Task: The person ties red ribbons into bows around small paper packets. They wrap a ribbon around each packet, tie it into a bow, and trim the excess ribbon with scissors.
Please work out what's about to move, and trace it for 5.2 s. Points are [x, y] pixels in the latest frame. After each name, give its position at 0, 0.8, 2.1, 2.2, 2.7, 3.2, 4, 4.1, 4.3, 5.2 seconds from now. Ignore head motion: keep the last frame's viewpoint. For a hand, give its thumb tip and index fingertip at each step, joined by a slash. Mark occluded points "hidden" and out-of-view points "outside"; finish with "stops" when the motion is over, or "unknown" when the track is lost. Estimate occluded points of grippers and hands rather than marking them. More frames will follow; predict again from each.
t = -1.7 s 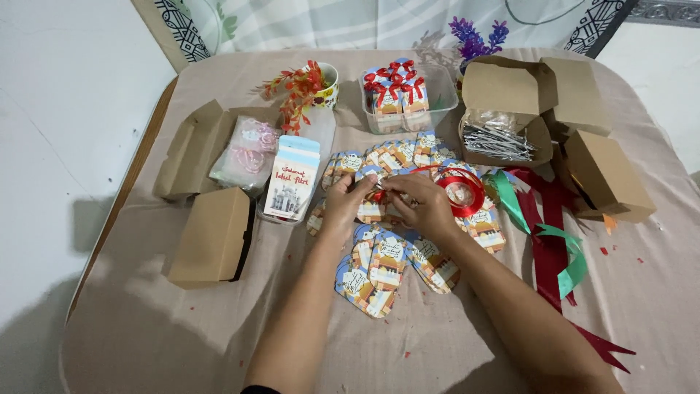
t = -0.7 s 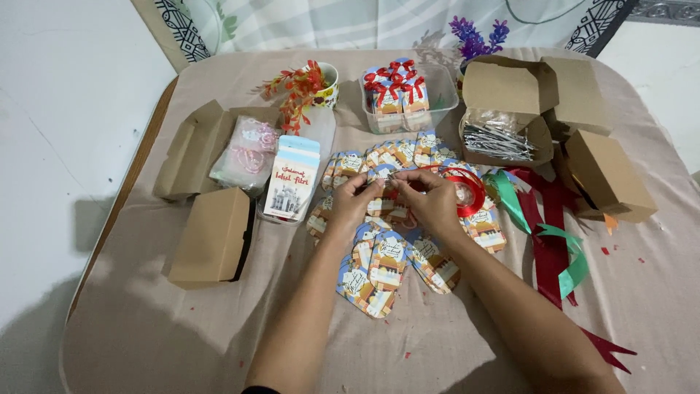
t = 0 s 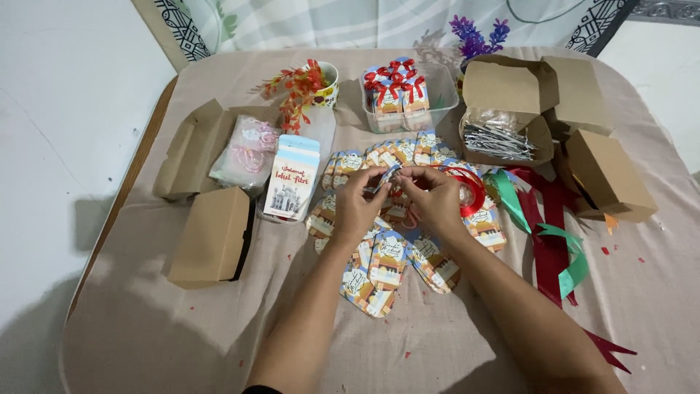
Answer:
right hand: [394, 180]/[397, 172] [392, 182]/[397, 174] [393, 181]/[394, 168] [395, 179]/[396, 169] [391, 181]/[395, 174] [394, 180]/[401, 171] [406, 170]/[399, 169] [403, 171]/[397, 171] [392, 184]/[392, 182] [390, 183]/[390, 175]

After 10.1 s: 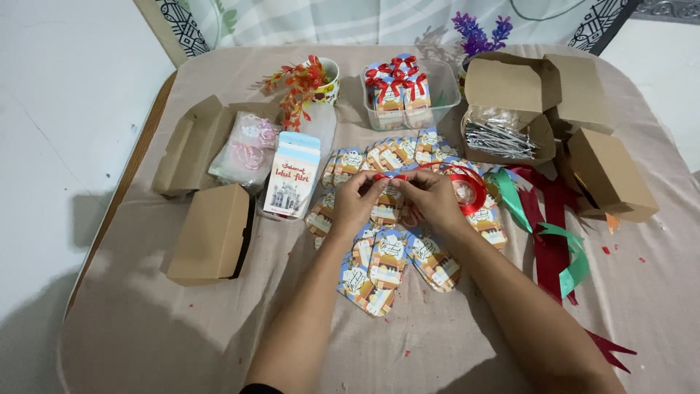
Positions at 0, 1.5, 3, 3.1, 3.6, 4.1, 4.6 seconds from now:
left hand: [387, 179]/[385, 180] [392, 182]/[386, 185] [397, 185]/[388, 185] [397, 185]/[389, 185] [395, 184]/[387, 193] [388, 180]/[379, 186] [391, 185]/[386, 194]

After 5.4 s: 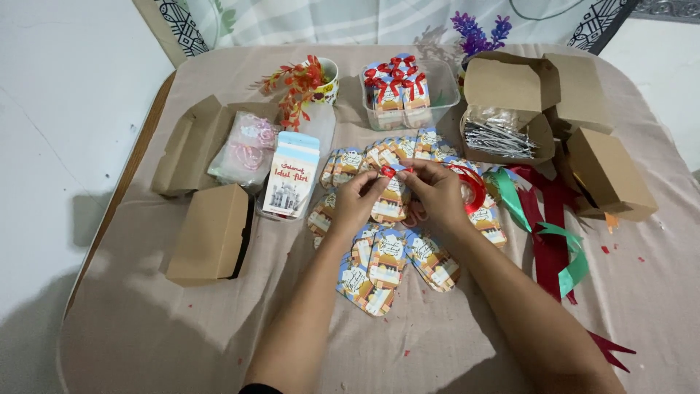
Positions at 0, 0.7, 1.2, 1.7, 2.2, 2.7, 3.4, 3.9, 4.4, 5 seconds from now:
blue and orange printed paper packet: [389, 196] [385, 196] [385, 198] [384, 198] [385, 200] [379, 196] [368, 185] [360, 183] [375, 185] [383, 186]
small red ribbon bow: [393, 172] [390, 176] [389, 180] [391, 180] [395, 181] [406, 168] [405, 167] [405, 166] [409, 163] [398, 180]
left hand: [388, 178]/[384, 178] [383, 176]/[387, 178] [381, 180]/[380, 176] [381, 176]/[382, 172] [384, 180]/[382, 176] [375, 177]/[370, 172] [352, 192]/[358, 148] [345, 192]/[342, 146] [362, 170]/[341, 149] [371, 170]/[373, 162]
right hand: [398, 178]/[400, 164] [399, 178]/[399, 173] [400, 184]/[401, 182] [398, 185]/[402, 181] [398, 191]/[403, 188] [404, 177]/[412, 179] [402, 177]/[409, 177] [402, 178]/[409, 179] [405, 173]/[411, 175] [403, 179]/[405, 178]

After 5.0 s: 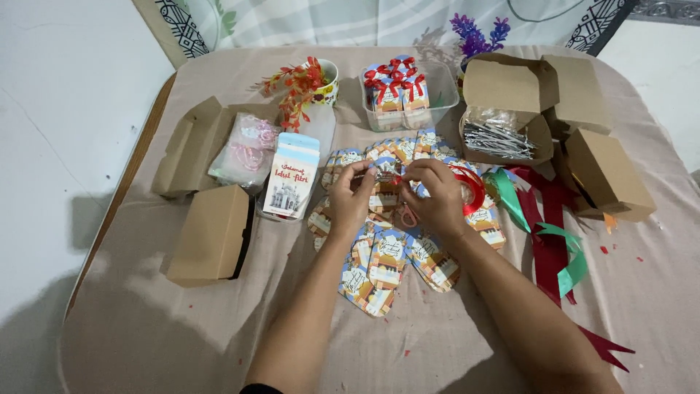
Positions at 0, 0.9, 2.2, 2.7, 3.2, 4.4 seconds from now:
left hand: [371, 170]/[373, 163] [378, 174]/[380, 165] [395, 184]/[392, 170] [396, 184]/[389, 166] [369, 166]/[378, 155] [367, 167]/[380, 171]

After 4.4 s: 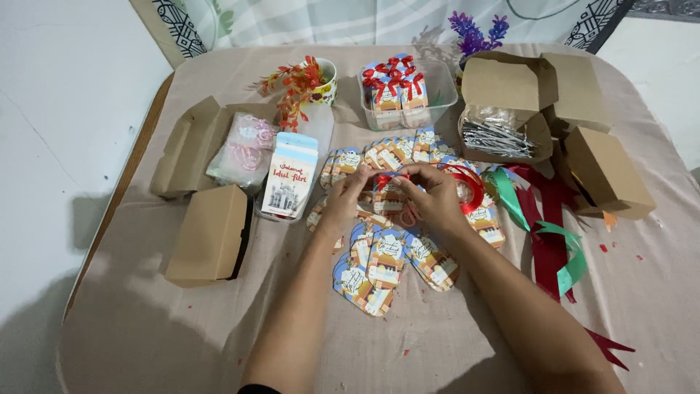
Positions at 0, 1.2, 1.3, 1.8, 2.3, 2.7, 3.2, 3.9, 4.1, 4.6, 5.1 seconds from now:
blue and orange printed paper packet: [386, 195] [388, 201] [388, 202] [388, 205] [392, 208] [396, 215] [392, 208] stops
left hand: [365, 166]/[379, 171] [375, 192]/[382, 176] [376, 187]/[380, 173] [376, 189]/[380, 181] [386, 193]/[389, 187] [387, 201]/[388, 196] [380, 195]/[388, 183] [378, 194]/[388, 177] [376, 193]/[385, 175] [385, 194]/[388, 186] [389, 187]/[386, 184]
right hand: [394, 180]/[395, 175] [389, 184]/[391, 182] [391, 183]/[393, 180] [395, 184]/[396, 186] [400, 183]/[399, 185] [397, 189]/[396, 191] [397, 185]/[397, 186] [392, 188]/[394, 186] [390, 189]/[393, 186] [388, 190]/[392, 186] [391, 183]/[393, 180]

